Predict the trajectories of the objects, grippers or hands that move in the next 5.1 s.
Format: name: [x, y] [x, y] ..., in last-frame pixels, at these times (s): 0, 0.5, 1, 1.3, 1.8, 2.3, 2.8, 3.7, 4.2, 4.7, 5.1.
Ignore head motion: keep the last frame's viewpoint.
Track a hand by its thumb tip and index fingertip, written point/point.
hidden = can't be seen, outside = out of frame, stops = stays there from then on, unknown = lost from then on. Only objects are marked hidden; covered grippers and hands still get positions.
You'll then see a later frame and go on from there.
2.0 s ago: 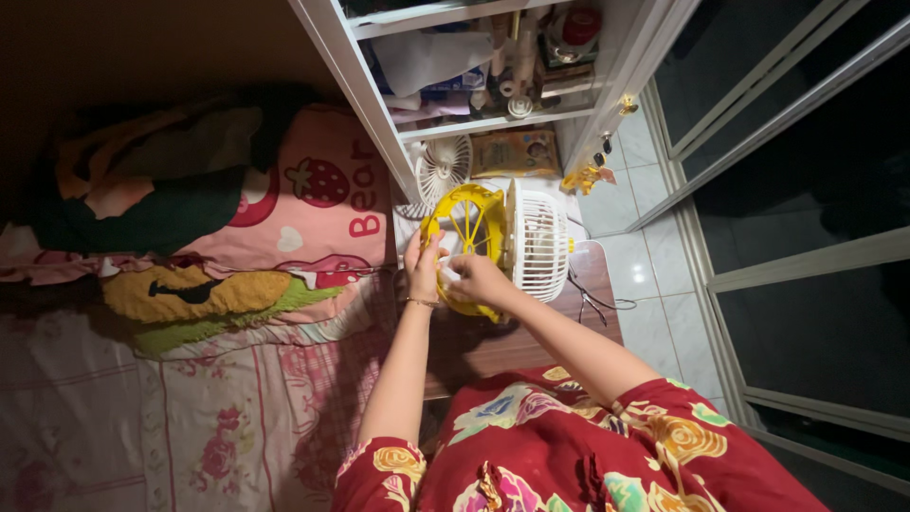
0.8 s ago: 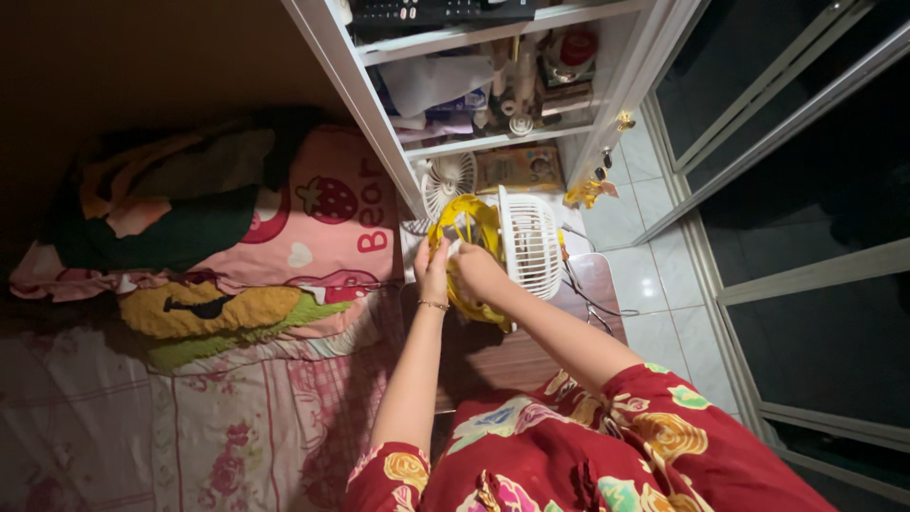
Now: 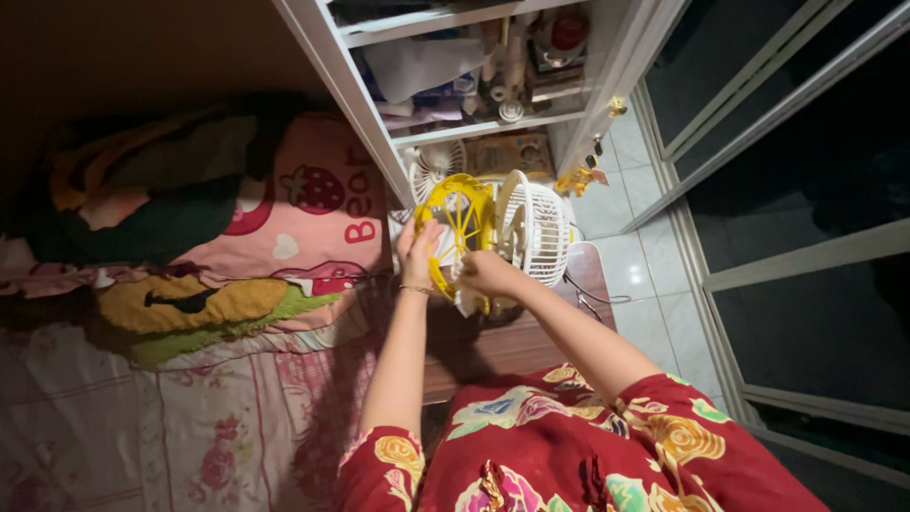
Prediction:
white cleaning tissue: [462, 289] [450, 298] [442, 278] [449, 284] [447, 276] hidden hidden hidden hidden hidden hidden
left hand: [428, 224]/[426, 213] [427, 231]/[424, 218] [420, 228]/[416, 218] [429, 226]/[425, 217] [421, 221]/[418, 212] [431, 218]/[425, 209] [440, 227]/[432, 213] [429, 230]/[422, 220] [443, 231]/[437, 224] stops
right hand: [460, 279]/[468, 272] [442, 281]/[441, 262] [444, 279]/[447, 273] [456, 282]/[445, 276] [456, 291]/[450, 291] [484, 275]/[493, 274] [482, 280]/[493, 281] [479, 299]/[486, 296] [476, 302]/[483, 280] [479, 286]/[484, 271] [486, 296]/[489, 290]

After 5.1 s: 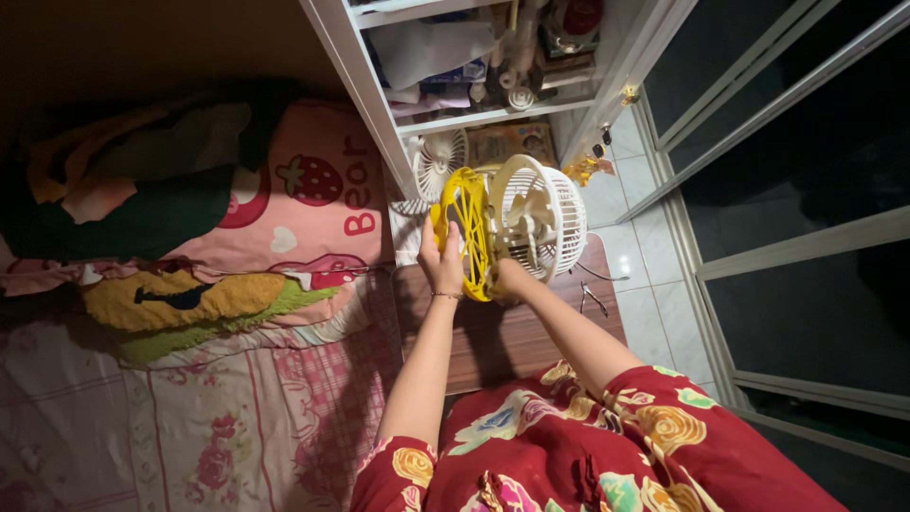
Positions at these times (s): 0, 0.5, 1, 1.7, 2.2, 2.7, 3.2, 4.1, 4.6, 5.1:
white cleaning tissue: hidden hidden hidden [477, 226] [477, 219] [467, 185] hidden hidden hidden hidden
left hand: [453, 224]/[437, 208] [447, 224]/[438, 212] [445, 225]/[436, 214] [442, 219]/[433, 209] [450, 215]/[434, 204] [465, 231]/[440, 202] [453, 244]/[427, 216] [455, 234]/[426, 208] [466, 235]/[435, 204] [467, 231]/[437, 199]
right hand: [492, 291]/[494, 284] [492, 273]/[488, 277] [492, 269]/[487, 271] [475, 237]/[474, 233] [477, 225]/[481, 214] [467, 197]/[461, 182] [468, 226]/[470, 217] [483, 272]/[487, 270] [472, 200]/[474, 192] [475, 187]/[474, 184]

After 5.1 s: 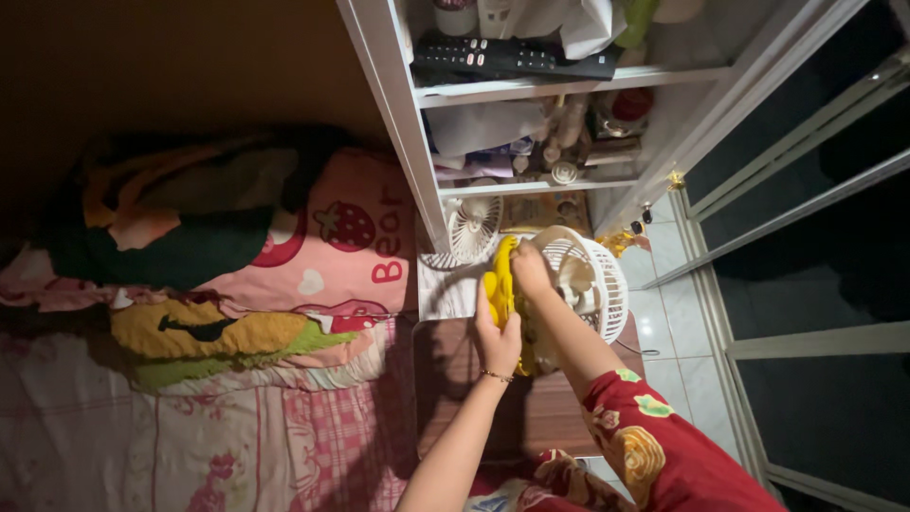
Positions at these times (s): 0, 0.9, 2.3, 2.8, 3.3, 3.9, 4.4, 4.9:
right hand: [512, 259]/[511, 254] [508, 279]/[509, 273] [501, 304]/[498, 298] [502, 303]/[499, 291] [515, 303]/[506, 305] [514, 287]/[514, 297] [497, 296]/[484, 282] [494, 318]/[485, 299]

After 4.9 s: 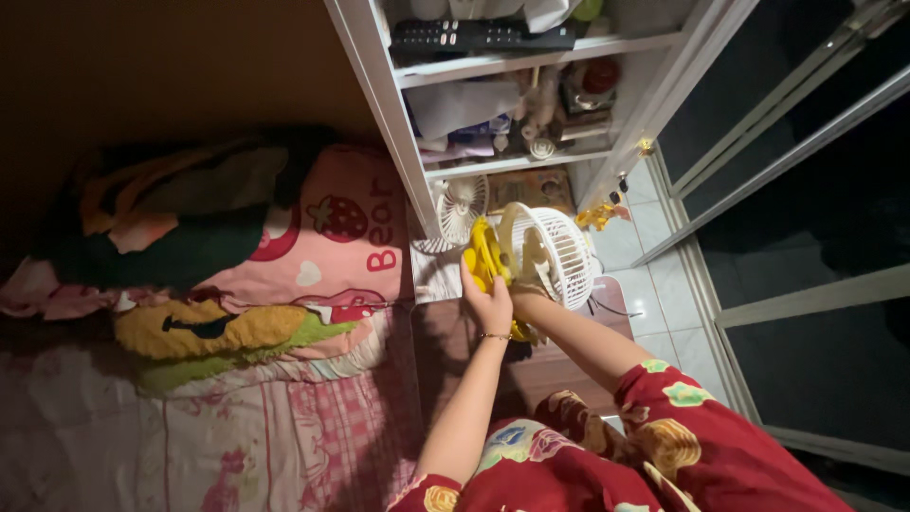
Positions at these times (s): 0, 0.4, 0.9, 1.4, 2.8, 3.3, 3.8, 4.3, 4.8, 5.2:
right hand: [490, 291]/[481, 274] [521, 347]/[523, 335] [536, 282]/[530, 275] [499, 320]/[493, 312] [514, 294]/[504, 300] [490, 289]/[483, 291] [499, 305]/[492, 309] [487, 298]/[476, 288] [507, 280]/[474, 250] [484, 279]/[467, 262]

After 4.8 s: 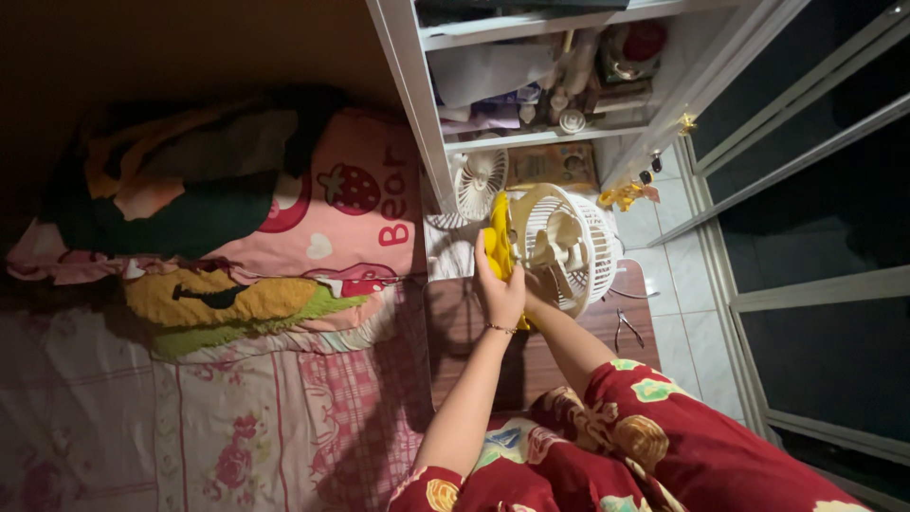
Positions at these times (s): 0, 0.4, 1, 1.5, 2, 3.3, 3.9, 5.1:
yellow and white minion desk fan: [550, 250] [546, 249] [545, 256] [540, 266] [555, 261] [554, 248] [546, 248] [528, 251]
white cleaning tissue: hidden hidden hidden [524, 269] hidden hidden [524, 226] hidden
left hand: [515, 264]/[482, 231] [516, 262]/[482, 230] [516, 265]/[483, 232] [499, 273]/[477, 243] [540, 258]/[542, 240] [556, 217]/[552, 215] [549, 229]/[543, 223] [551, 226]/[535, 223]
right hand: [521, 263]/[487, 229] [496, 259]/[479, 240] [518, 272]/[519, 263] [525, 264]/[523, 246] [551, 215]/[562, 197] [552, 224]/[569, 202] [550, 227]/[556, 200] [535, 220]/[539, 201]

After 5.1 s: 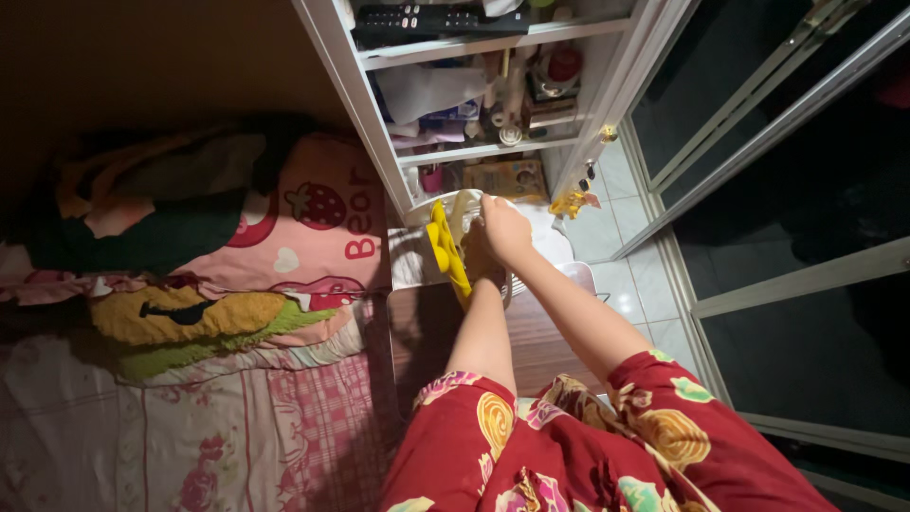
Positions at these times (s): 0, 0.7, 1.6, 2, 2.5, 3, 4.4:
yellow and white minion desk fan: [481, 249] [470, 254] [460, 255] [464, 248] [474, 246] [498, 281] [488, 289]
white cleaning tissue: hidden hidden hidden hidden hidden [541, 215] [555, 229]
left hand: [501, 227]/[488, 226] [497, 231]/[482, 217] [457, 229]/[440, 233] [449, 224]/[452, 228] [529, 238]/[535, 230] [449, 264]/[416, 248] [455, 282]/[420, 262]
right hand: [485, 220]/[487, 202] [484, 217]/[483, 201] [470, 224]/[474, 201] [470, 222]/[468, 199] [489, 215]/[475, 192] [529, 233]/[516, 216] [546, 230]/[552, 230]

